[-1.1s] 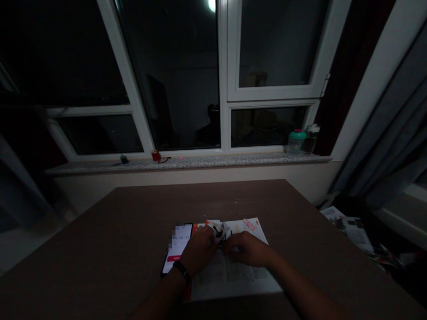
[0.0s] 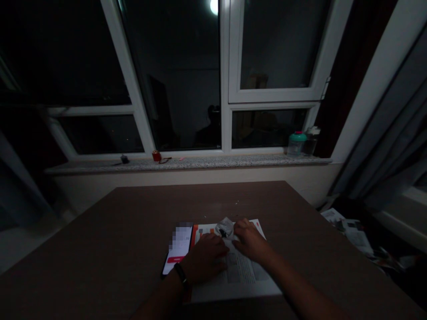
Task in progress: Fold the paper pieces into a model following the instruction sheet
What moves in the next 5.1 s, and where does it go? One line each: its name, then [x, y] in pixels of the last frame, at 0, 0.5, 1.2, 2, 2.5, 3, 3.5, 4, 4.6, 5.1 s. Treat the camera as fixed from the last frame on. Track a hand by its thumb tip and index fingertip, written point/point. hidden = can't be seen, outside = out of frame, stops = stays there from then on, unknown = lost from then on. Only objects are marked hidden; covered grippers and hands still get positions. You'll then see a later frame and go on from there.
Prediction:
left hand: [226, 268]/[229, 257] [236, 290]/[239, 269] [240, 310]/[245, 277] [240, 296]/[247, 270] [234, 288]/[241, 267] unknown
right hand: [235, 242]/[234, 239] [234, 235]/[234, 236] [237, 232]/[234, 233] [236, 232]/[235, 231] [236, 232]/[235, 229] [233, 232]/[232, 231] [238, 239]/[236, 237] [237, 240]/[236, 239] [238, 236]/[237, 239] [236, 243]/[235, 243]

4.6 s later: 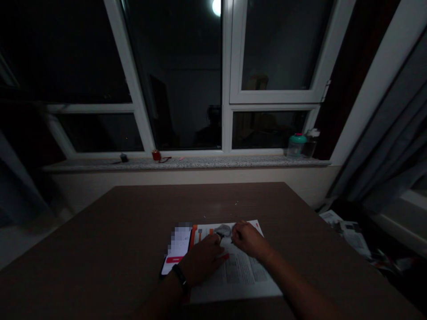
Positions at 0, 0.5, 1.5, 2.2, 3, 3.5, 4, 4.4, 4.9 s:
left hand: [227, 258]/[223, 259] [220, 258]/[222, 252] [229, 278]/[230, 251] [232, 287]/[231, 250] [233, 286]/[230, 250] [231, 286]/[230, 252] [232, 287]/[231, 251] [228, 288]/[232, 255] [226, 273]/[229, 250]
right hand: [237, 237]/[236, 240] [235, 243]/[234, 244] [234, 244]/[231, 241] [235, 245]/[231, 242] [235, 243]/[230, 241] [236, 245]/[231, 242] [234, 245]/[231, 241] [233, 245]/[231, 242] [235, 242]/[231, 242]

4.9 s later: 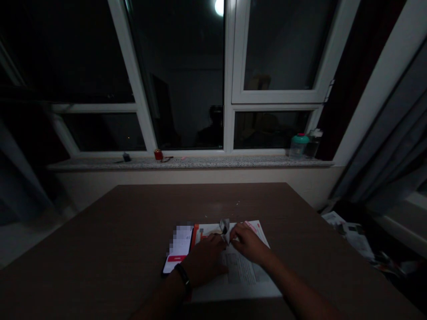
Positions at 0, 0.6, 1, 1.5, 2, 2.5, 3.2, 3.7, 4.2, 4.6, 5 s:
left hand: [228, 273]/[230, 249] [232, 284]/[231, 250] [231, 278]/[231, 249] [220, 251]/[221, 248] [210, 246]/[215, 241] [210, 245]/[213, 243] [211, 243]/[216, 245] [214, 245]/[220, 246] [214, 247]/[221, 250] [213, 250]/[220, 245] [215, 247]/[220, 244]
right hand: [236, 242]/[232, 242] [235, 244]/[232, 242] [235, 243]/[232, 241] [232, 247]/[229, 251] [234, 242]/[229, 243] [234, 243]/[236, 242] [233, 244]/[232, 247] [236, 243]/[225, 244] [241, 249]/[226, 247] [233, 246]/[230, 246] [234, 246]/[233, 246]

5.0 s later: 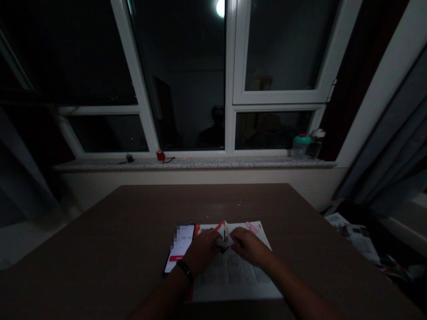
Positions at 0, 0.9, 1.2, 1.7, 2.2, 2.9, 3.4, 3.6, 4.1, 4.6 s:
folded printed paper piece: [224, 236] [224, 236] [225, 237] [225, 236] [222, 229] [221, 228] [223, 226] stops
left hand: [216, 247]/[221, 244] [214, 250]/[223, 252] [209, 252]/[219, 249] [219, 248]/[222, 254] [222, 256]/[228, 246] [230, 270]/[230, 251] [230, 258]/[224, 249] [223, 256]/[224, 250] [223, 260]/[226, 253] [221, 259]/[226, 253]
right hand: [236, 247]/[234, 247] [243, 259]/[227, 256] [246, 257]/[229, 257] [240, 252]/[227, 252] [241, 249]/[223, 238] [233, 244]/[224, 238] [230, 242]/[224, 236] [231, 243]/[225, 235] stops

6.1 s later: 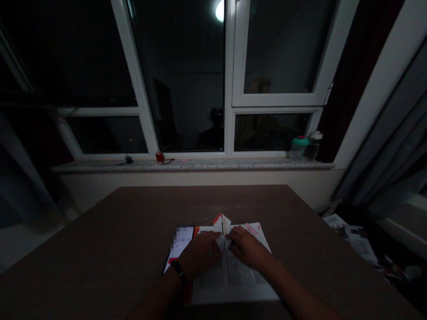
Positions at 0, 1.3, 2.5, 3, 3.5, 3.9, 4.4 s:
left hand: [216, 251]/[221, 236] [212, 242]/[217, 247] [214, 240]/[215, 245] [212, 240]/[215, 248] [213, 244]/[220, 246] [219, 247]/[220, 248] [212, 248]/[219, 252]
right hand: [233, 248]/[225, 241] [232, 239]/[228, 242] [231, 243]/[233, 243] [235, 242]/[232, 245] [236, 241]/[229, 243] [237, 244]/[231, 250] [243, 249]/[231, 252]

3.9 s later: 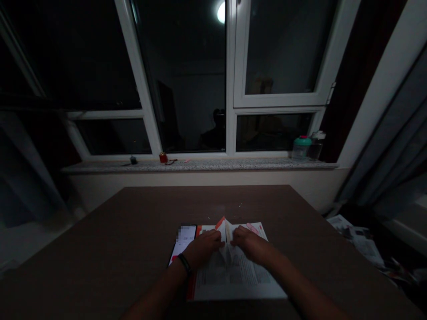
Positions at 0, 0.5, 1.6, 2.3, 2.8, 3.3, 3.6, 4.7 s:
left hand: [221, 246]/[223, 248] [214, 248]/[221, 251] [215, 246]/[225, 243] [217, 240]/[225, 239] [214, 247]/[223, 239] [214, 246]/[222, 245] [214, 249]/[223, 246] [218, 256]/[232, 244]
right hand: [239, 244]/[233, 249] [245, 249]/[233, 251] [240, 243]/[227, 244] [237, 240]/[228, 241] [237, 243]/[230, 242] [239, 246]/[231, 243] [239, 248]/[231, 244] [242, 243]/[230, 240]

